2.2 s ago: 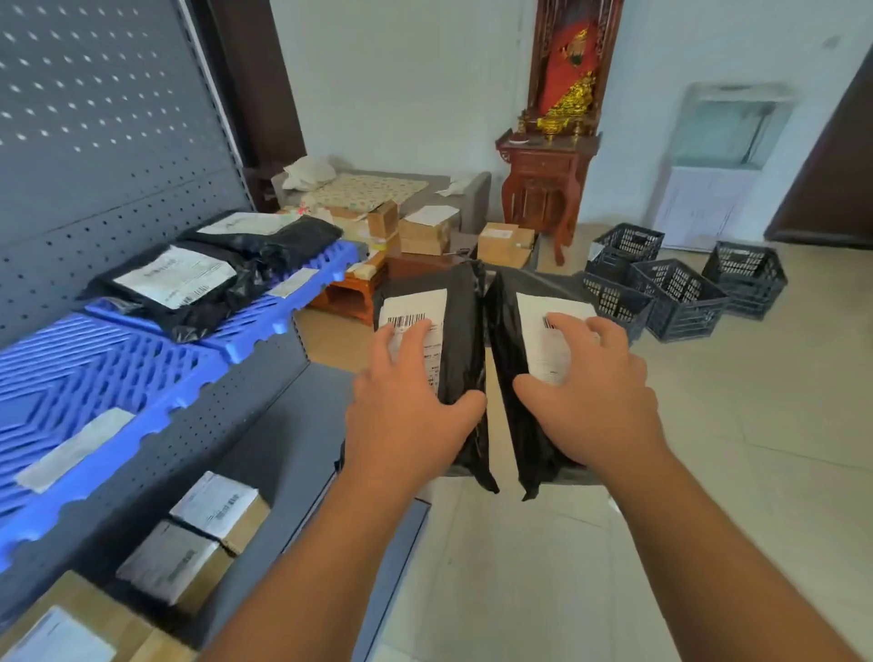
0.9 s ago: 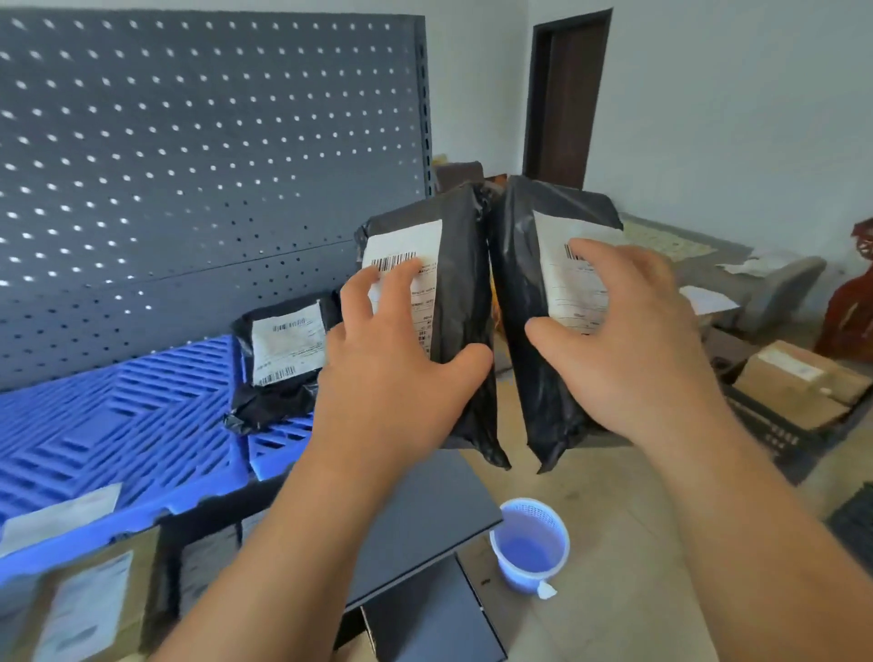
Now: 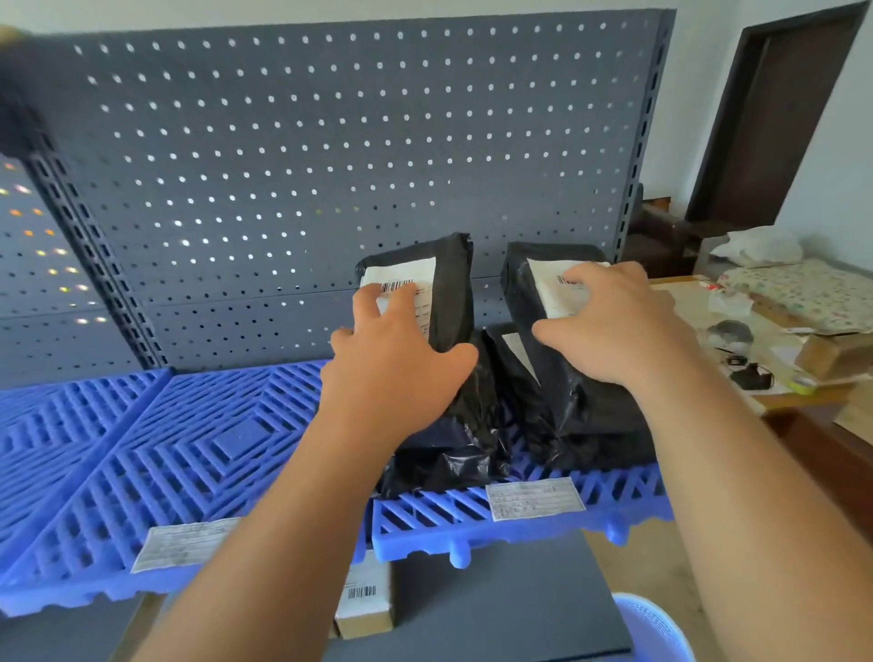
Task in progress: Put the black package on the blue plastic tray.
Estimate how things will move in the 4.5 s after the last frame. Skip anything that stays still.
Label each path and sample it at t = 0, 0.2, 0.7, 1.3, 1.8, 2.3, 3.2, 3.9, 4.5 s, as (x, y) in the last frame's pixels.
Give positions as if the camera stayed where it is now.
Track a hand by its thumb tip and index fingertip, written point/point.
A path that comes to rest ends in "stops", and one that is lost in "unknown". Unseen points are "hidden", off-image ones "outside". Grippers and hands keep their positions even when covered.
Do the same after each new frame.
black package with white label: (416, 334) (429, 341) (445, 361) (453, 363) stops
black package with white label: (573, 334) (566, 339) (574, 346) (557, 354) stops
left hand: (461, 345)/(411, 285) (477, 347)/(423, 301) (506, 340)/(452, 301) (487, 353)/(437, 315) (212, 442)/(147, 387) outside unknown
right hand: (533, 323)/(563, 269) (526, 327)/(554, 277) (524, 307)/(548, 285) (522, 312)/(526, 288) (263, 399)/(285, 346) outside unknown

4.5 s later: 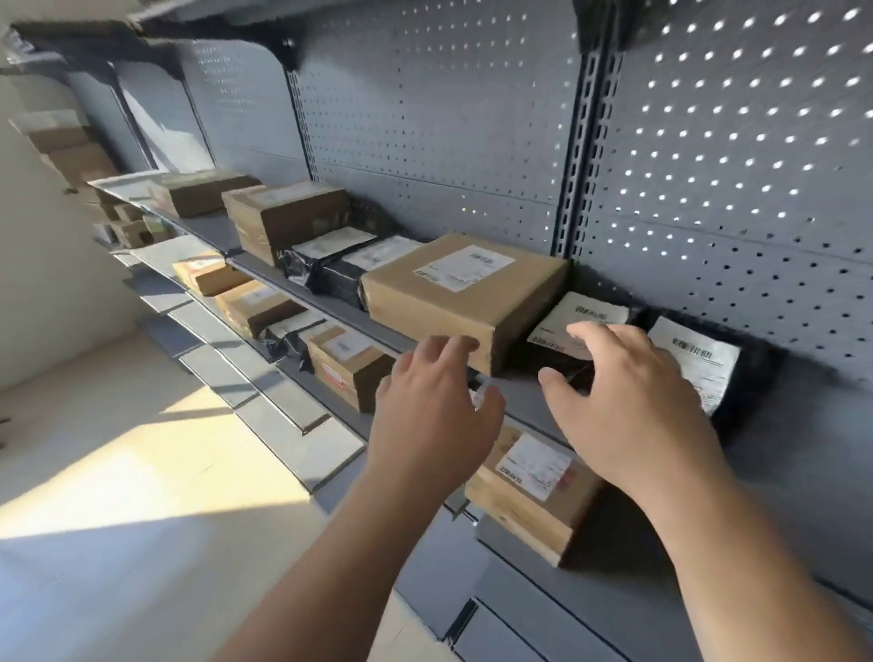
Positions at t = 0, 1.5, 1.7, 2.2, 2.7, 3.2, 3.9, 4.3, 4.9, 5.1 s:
crinkled black package with white label: (580, 332) (592, 338) (607, 343) (614, 353) (606, 365) (636, 324) outside hidden hidden hidden
crinkled black package with white label: (707, 371) (699, 390) (725, 402) (749, 415) (754, 428) (813, 435) hidden hidden hidden hidden
left hand: (500, 375)/(479, 331) (632, 340)/(621, 317) (649, 352)/(634, 318) (643, 367)/(634, 324) (637, 377)/(628, 330) (661, 340)/(659, 279) outside unknown
right hand: (546, 367)/(568, 325) (661, 338)/(691, 324) (693, 351)/(718, 339) (688, 368)/(743, 361) (691, 386)/(739, 362) (734, 385)/(837, 341) unknown

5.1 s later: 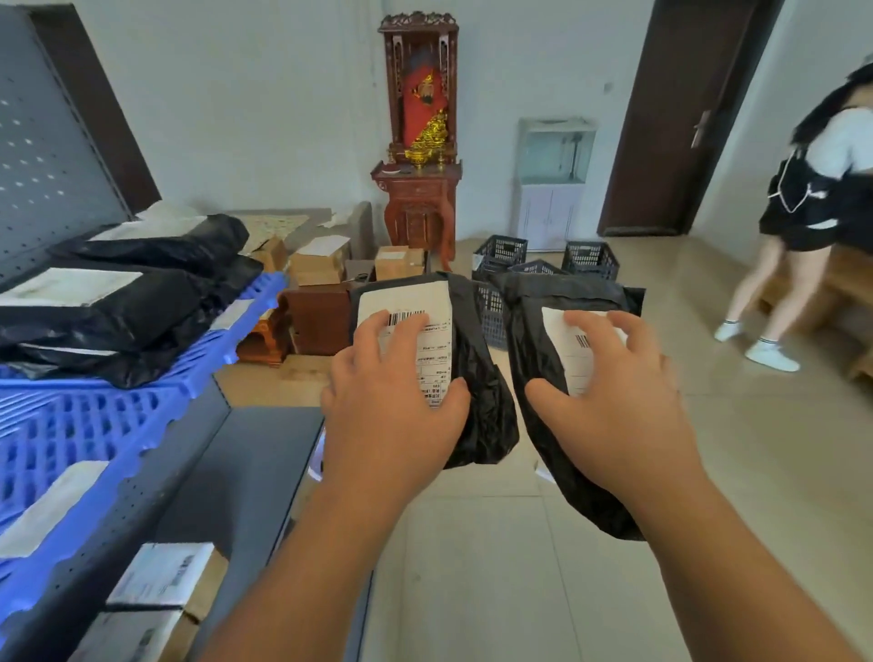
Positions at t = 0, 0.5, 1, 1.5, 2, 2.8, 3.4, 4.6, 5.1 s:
crinkled black package with white label: (430, 370) (439, 293) (401, 223) (261, 212) (113, 242) (72, 272) (89, 283) (89, 283) hidden
crinkled black package with white label: (580, 393) (551, 309) (486, 222) (355, 182) (245, 178) (171, 201) (188, 200) hidden hidden
left hand: (460, 376)/(424, 311) (459, 291)/(435, 248) (429, 214)/(398, 177) (297, 193)/(247, 156) (156, 208)/(77, 178) (121, 217)/(48, 206) (127, 208)/(64, 202) (33, 368)/outside unknown
right hand: (534, 382)/(564, 316) (515, 289)/(539, 246) (467, 207)/(475, 171) (337, 175)/(332, 134) (216, 171)/(198, 131) (137, 198)/(108, 170) (136, 166)/(106, 148) (70, 299)/outside unknown

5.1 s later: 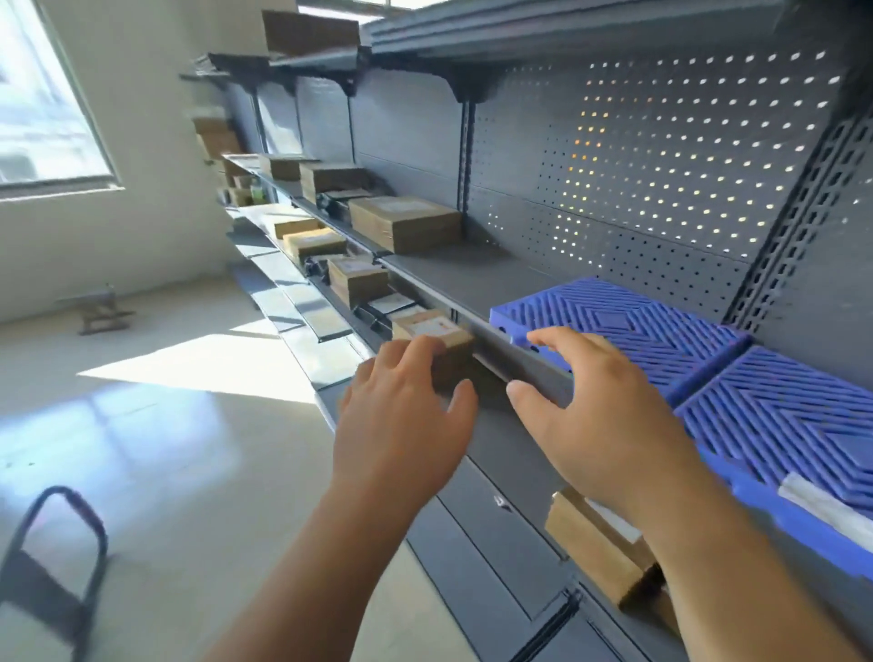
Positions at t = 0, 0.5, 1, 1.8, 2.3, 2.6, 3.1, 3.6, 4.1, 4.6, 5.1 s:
boxy black package with white label: (386, 308) (386, 308) (386, 308) (386, 308) (386, 308) (386, 308) (386, 308) (386, 308) (386, 307) (382, 309) (358, 307)
boxy black package with white label: hidden (404, 319) (404, 319) (404, 319) (404, 319) (404, 319) (404, 319) (404, 319) (402, 320) (400, 324) (377, 319)
left hand: (468, 378)/(447, 341) (350, 341)/(331, 318) (261, 343)/(242, 330) (253, 296)/(249, 290) (306, 273)/(304, 269) (332, 275)/(335, 271) (351, 285)/(360, 283) (372, 301)/(379, 296) (386, 306)/(392, 298) (374, 317)/(388, 298) (352, 309)/(367, 296)
right hand: (514, 377)/(524, 329) (374, 327)/(379, 303) (290, 331)/(294, 316) (278, 291)/(290, 288) (329, 273)/(340, 273) (353, 276)/(366, 280) (369, 289)/(387, 294) (380, 300)/(398, 303) (395, 306)/(409, 309) (385, 313)/(406, 313) (366, 304)/(387, 308)

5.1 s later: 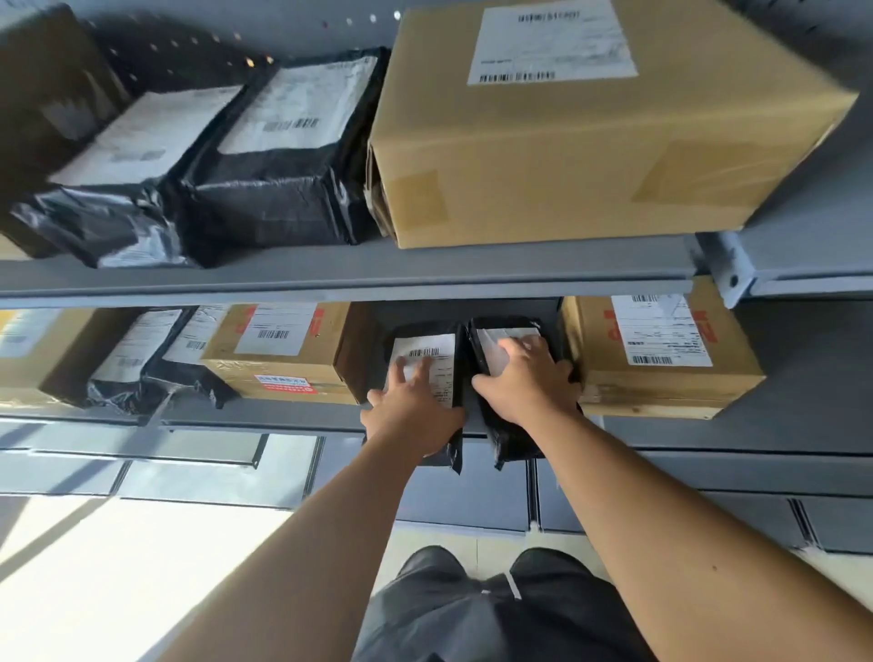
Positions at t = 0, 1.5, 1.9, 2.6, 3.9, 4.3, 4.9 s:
boxy black package with white label: (420, 389) (763, 584) outside hidden hidden hidden hidden
boxy black package with white label: (516, 382) outside hidden hidden hidden hidden hidden
left hand: (460, 412)/(429, 355) outside/(844, 529) outside unknown
right hand: (477, 377)/(500, 344) outside unknown

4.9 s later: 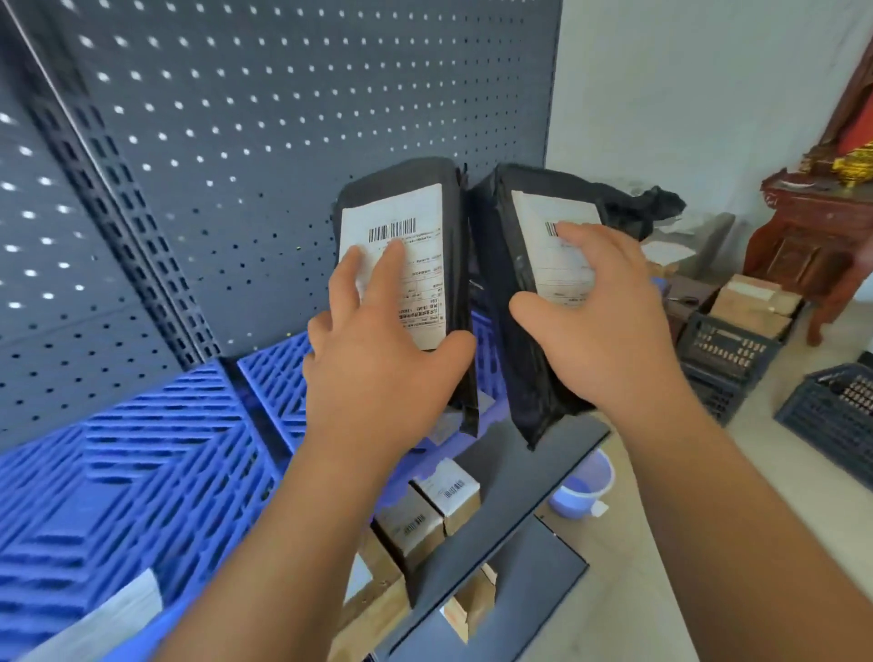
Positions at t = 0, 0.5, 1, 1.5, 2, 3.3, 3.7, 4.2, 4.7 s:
boxy black package with white label: (405, 287) (315, 287) (306, 349) (318, 367) (317, 366) (317, 359) (317, 359) hidden hidden
boxy black package with white label: (543, 293) (439, 258) (433, 293) (428, 313) (424, 309) (480, 299) hidden hidden hidden
left hand: (460, 332)/(396, 236) (378, 308)/(305, 243) (377, 345)/(304, 301) (380, 334)/(316, 311) (338, 329)/(287, 313) (306, 442)/(229, 424) outside unknown
right hand: (521, 295)/(556, 219) (413, 256)/(425, 200) (394, 294)/(395, 253) (384, 321)/(388, 290) (367, 292)/(367, 270) (343, 386)/(307, 342) outside unknown

